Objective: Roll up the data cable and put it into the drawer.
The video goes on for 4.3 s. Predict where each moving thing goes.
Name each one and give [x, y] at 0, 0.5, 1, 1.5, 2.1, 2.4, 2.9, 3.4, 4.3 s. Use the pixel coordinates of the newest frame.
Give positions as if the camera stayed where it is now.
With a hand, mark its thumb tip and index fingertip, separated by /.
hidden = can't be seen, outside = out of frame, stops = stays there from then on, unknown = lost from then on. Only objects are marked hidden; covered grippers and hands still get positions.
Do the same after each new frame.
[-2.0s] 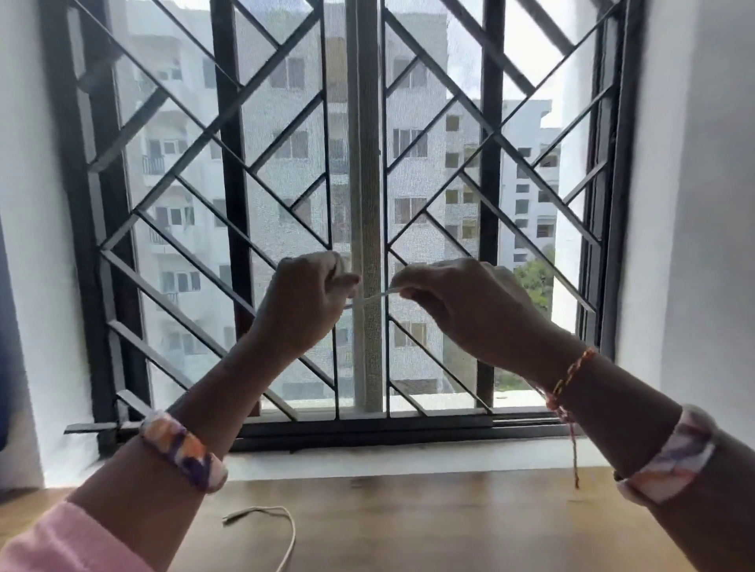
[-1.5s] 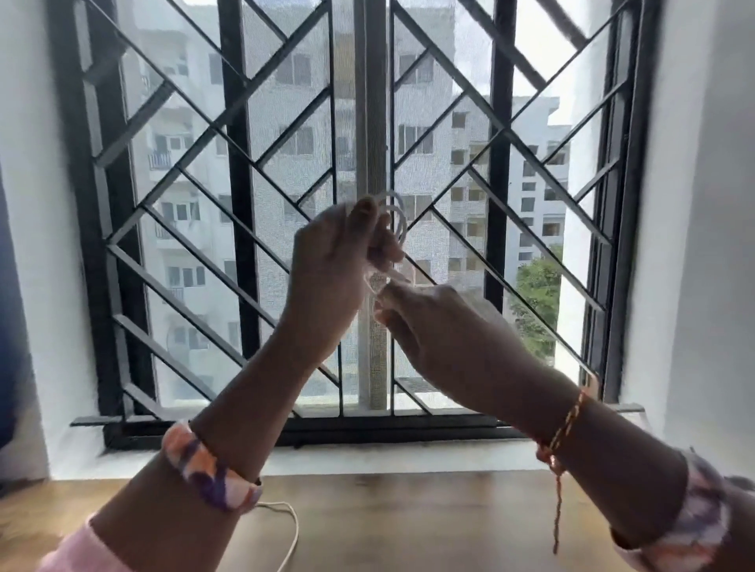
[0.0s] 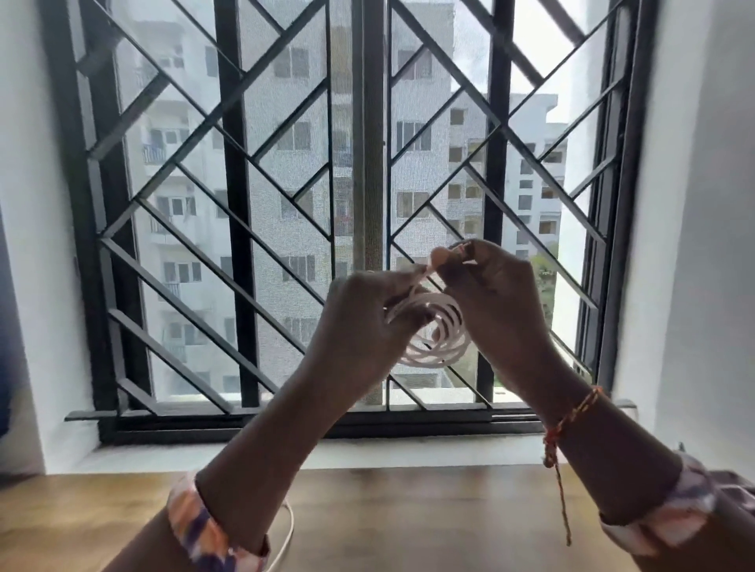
white data cable: [428, 330] [420, 321] [412, 330] [430, 338] [433, 347] [430, 362] [450, 366] [440, 348] [418, 359]
left hand: [439, 308]/[430, 260] [376, 349]/[390, 284] [387, 298]/[390, 279] [417, 307]/[411, 285] [394, 350]/[402, 296] [405, 359]/[406, 311] [441, 347]/[436, 291] [425, 331]/[432, 271] [401, 329]/[399, 364]
right hand: [430, 249]/[436, 274] [420, 276]/[410, 292] [397, 312]/[388, 324] [406, 318]/[409, 342] [407, 330]/[420, 309] [411, 349]/[430, 315] [426, 359]/[436, 324] [420, 339]/[435, 312] [403, 335]/[397, 320]

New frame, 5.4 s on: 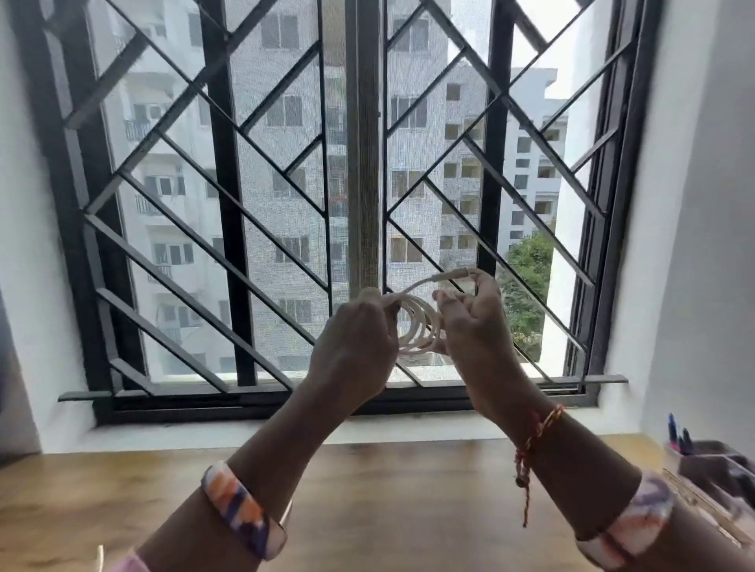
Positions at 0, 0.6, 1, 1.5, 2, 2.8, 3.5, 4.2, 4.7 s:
white data cable: [415, 323] [414, 321] [425, 333] [418, 303] [415, 315] [410, 333] [274, 536] hidden hidden
left hand: [401, 292]/[395, 309] [410, 289]/[396, 299] [421, 295]/[406, 290] [410, 301]/[403, 295] [405, 301]/[396, 337] [395, 309]/[376, 331] [277, 464]/[281, 454] unknown
right hand: [438, 291]/[460, 261] [389, 321]/[414, 261] [411, 299]/[409, 332] [408, 303]/[405, 302] [402, 322]/[398, 289] [435, 273]/[424, 301] [308, 405]/[305, 442] unknown

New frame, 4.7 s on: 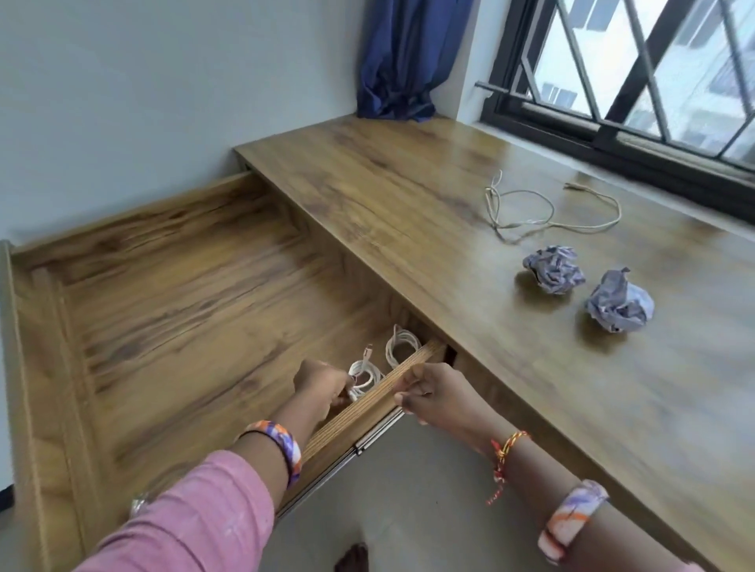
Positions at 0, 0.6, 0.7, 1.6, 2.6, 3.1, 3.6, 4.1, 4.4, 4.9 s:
white data cable: [363, 377] [376, 386] [376, 386] hidden hidden hidden hidden hidden hidden hidden
white data cable: [543, 216] [543, 216] [543, 216] [630, 161] outside outside outside outside outside outside
left hand: [354, 387]/[348, 379] [455, 285]/[454, 290] [485, 262]/[480, 269] [615, 164]/[624, 165] outside outside outside outside outside outside
right hand: [393, 394]/[394, 390] [481, 314]/[479, 310] [514, 284]/[511, 279] [622, 195]/[607, 201] unknown

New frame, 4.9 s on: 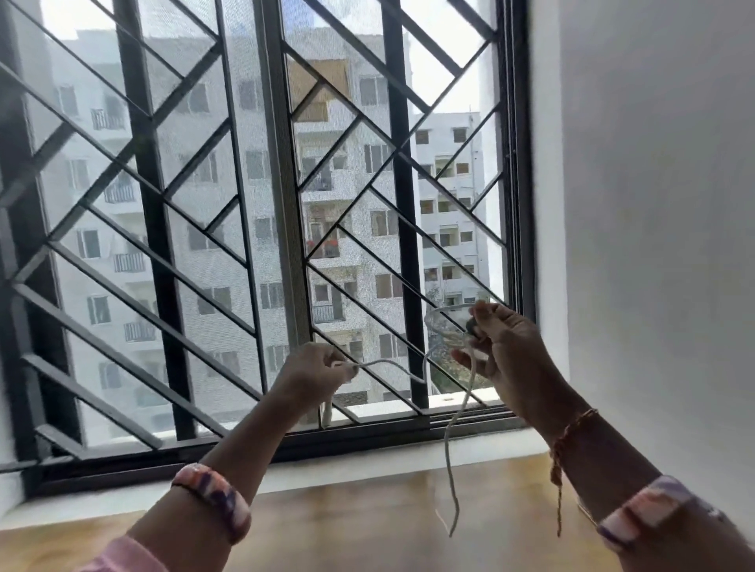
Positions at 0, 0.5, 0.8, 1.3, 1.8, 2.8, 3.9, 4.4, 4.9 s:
white data cable: [434, 336] [419, 366] [424, 375] [437, 358] [448, 347] [413, 505] [341, 354] [376, 305] [333, 351]
left hand: [358, 366]/[350, 367] [412, 352]/[410, 354] [377, 333]/[380, 325] [353, 302]/[361, 287] [365, 298]/[332, 309] [329, 364]/[311, 361] [253, 255]/[259, 261] [337, 294]/[359, 342] [239, 234]/[254, 237]
right hand: [473, 302]/[467, 312] [442, 311]/[436, 325] [417, 338]/[425, 343] [446, 332]/[469, 350] [480, 335]/[497, 363] [466, 460]/[451, 401] [376, 389]/[389, 410] [423, 288]/[427, 309] [387, 388]/[386, 411]

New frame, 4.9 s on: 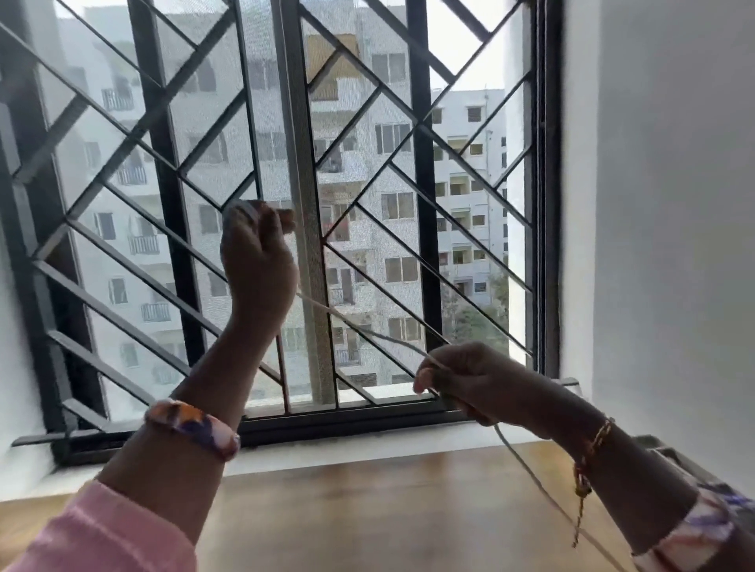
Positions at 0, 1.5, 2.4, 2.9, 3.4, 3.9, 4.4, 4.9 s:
white data cable: [360, 330] [366, 351] [374, 365] [377, 284] [424, 365] [410, 358] [409, 364] [410, 372]
left hand: [262, 206]/[278, 210] [355, 303]/[383, 365] [385, 352]/[373, 390] [384, 280]/[378, 288] [426, 306]/[429, 363] [402, 300]/[412, 355] [425, 350]/[412, 356] [421, 359]/[422, 368]
right hand: [416, 369]/[416, 393] [454, 286]/[470, 301] [459, 291]/[473, 296] [398, 395]/[394, 384] [415, 324]/[402, 338] [423, 335]/[378, 358] [406, 350]/[409, 368] [427, 369]/[422, 328]

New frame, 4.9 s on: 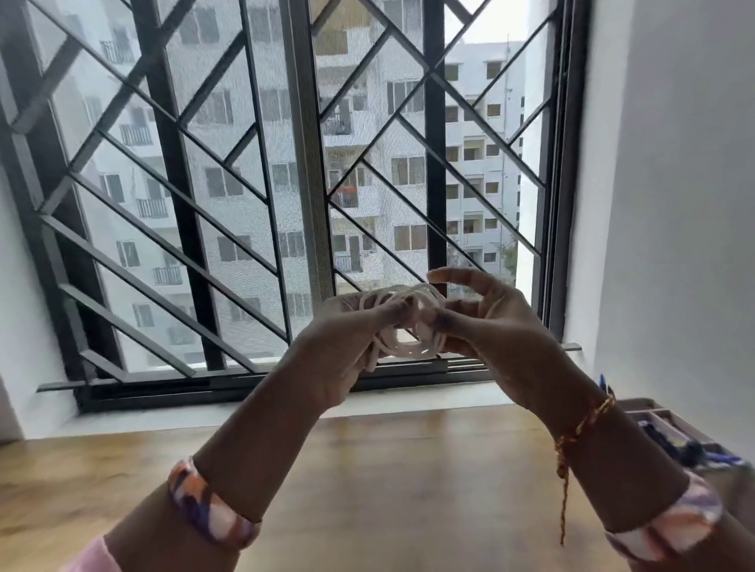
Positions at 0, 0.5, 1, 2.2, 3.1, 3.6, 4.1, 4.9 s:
white data cable: [408, 322] [417, 320] [411, 308] [415, 309] [388, 315] [379, 331] [159, 505] hidden
left hand: [420, 309]/[421, 319] [413, 292]/[418, 314] [409, 289]/[398, 298] [409, 292]/[422, 315] [373, 287]/[380, 308] [371, 316]/[367, 300] [160, 450]/[154, 487] unknown
right hand: [426, 319]/[422, 280] [421, 339]/[411, 301] [487, 238]/[483, 243] [418, 300]/[400, 289] [446, 283]/[427, 288] [361, 324]/[358, 317] [188, 489]/[203, 533] unknown

